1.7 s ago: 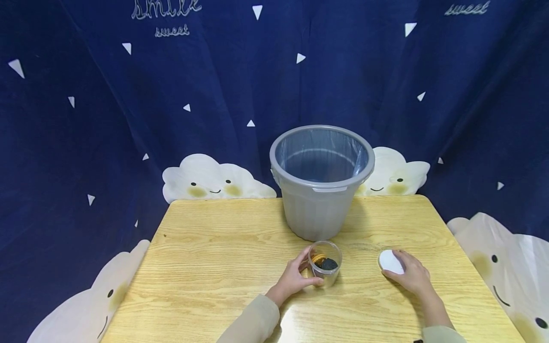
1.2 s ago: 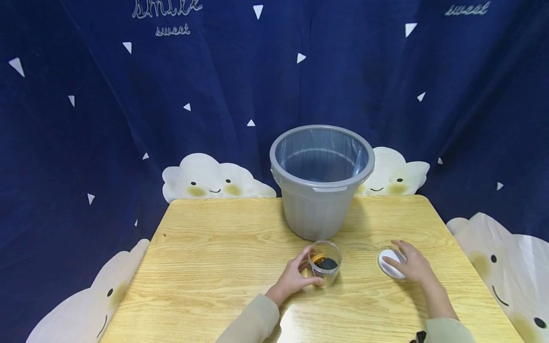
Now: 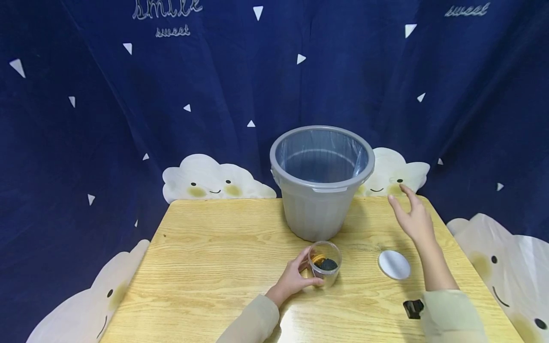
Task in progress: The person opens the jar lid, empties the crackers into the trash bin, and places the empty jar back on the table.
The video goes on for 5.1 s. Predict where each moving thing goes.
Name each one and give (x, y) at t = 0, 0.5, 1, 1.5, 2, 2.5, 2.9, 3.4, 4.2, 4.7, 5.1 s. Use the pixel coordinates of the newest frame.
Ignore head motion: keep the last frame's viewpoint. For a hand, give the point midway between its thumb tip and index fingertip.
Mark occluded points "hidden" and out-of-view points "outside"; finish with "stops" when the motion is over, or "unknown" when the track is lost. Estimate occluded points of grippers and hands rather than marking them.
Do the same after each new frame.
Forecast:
right hand: (399, 190) (394, 176) (386, 162) (380, 150) (375, 141) (369, 143) (366, 144) (367, 148) unknown

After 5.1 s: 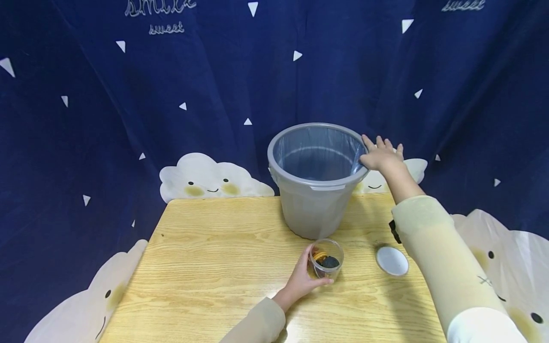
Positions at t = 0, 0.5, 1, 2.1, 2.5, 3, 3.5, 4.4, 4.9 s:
clear plastic jar: (325, 261) (326, 262) (320, 261) (292, 244) (276, 233) (262, 222) (252, 208) (246, 184) (248, 170)
bunch of golden and dark crackers: (325, 261) (325, 261) (320, 261) (292, 244) (275, 232) (262, 224) (252, 212) (244, 191) (245, 177)
left hand: (326, 261) (327, 260) (322, 259) (294, 242) (279, 232) (264, 220) (254, 206) (248, 182) (250, 168)

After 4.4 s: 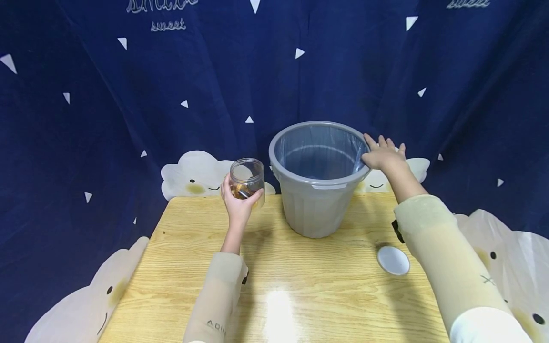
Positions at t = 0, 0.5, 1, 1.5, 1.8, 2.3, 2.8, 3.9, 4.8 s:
clear plastic jar: (247, 182) (250, 169) (251, 157) (254, 148) (254, 144) (257, 140) (261, 137) (271, 132) (278, 129)
bunch of golden and dark crackers: (245, 190) (246, 175) (246, 164) (249, 156) (249, 151) (251, 146) (256, 144) (266, 138) (277, 137)
left hand: (249, 180) (252, 167) (254, 155) (256, 148) (257, 143) (260, 139) (265, 137) (278, 131) (288, 129)

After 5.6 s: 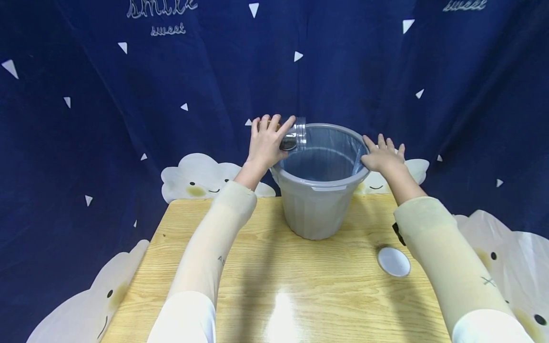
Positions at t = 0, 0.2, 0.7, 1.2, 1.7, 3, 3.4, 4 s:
clear plastic jar: (282, 134) (283, 134) (284, 134) (287, 136) (289, 136) (294, 136) stops
bunch of golden and dark crackers: (287, 144) (288, 144) (290, 145) (294, 144) (300, 143) (313, 156) (319, 178) hidden
left hand: (294, 136) (294, 136) (296, 138) (298, 140) (299, 142) (304, 139) (306, 136) (307, 135)

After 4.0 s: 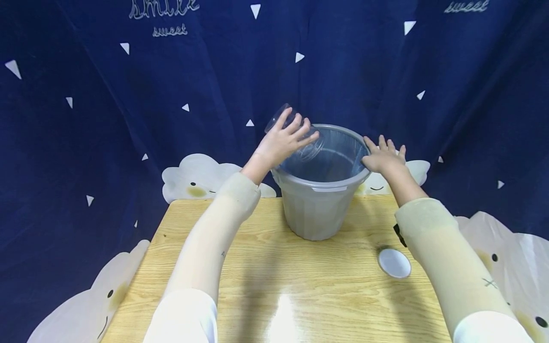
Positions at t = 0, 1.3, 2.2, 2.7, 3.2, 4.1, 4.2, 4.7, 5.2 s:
clear plastic jar: (295, 133) (283, 135) (265, 152) (268, 167) (271, 188) (278, 226) (279, 230) (282, 247) (289, 260)
left hand: (308, 136) (294, 138) (273, 151) (271, 170) (271, 191) (279, 226) (280, 230) (285, 247) (292, 259)

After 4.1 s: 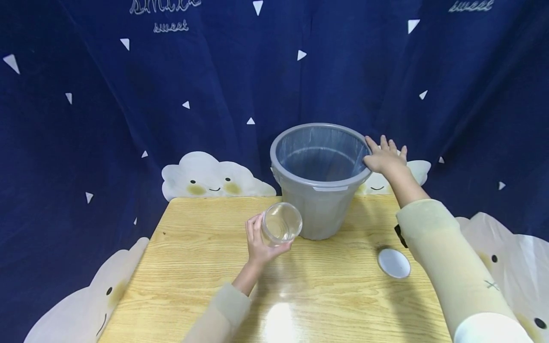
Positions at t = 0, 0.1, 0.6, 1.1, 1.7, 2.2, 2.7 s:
clear plastic jar: (279, 225) (279, 230) (282, 246) (289, 259) (297, 268) (302, 273) hidden
left hand: (279, 226) (280, 230) (285, 246) (292, 258) (299, 269) (303, 275) unknown

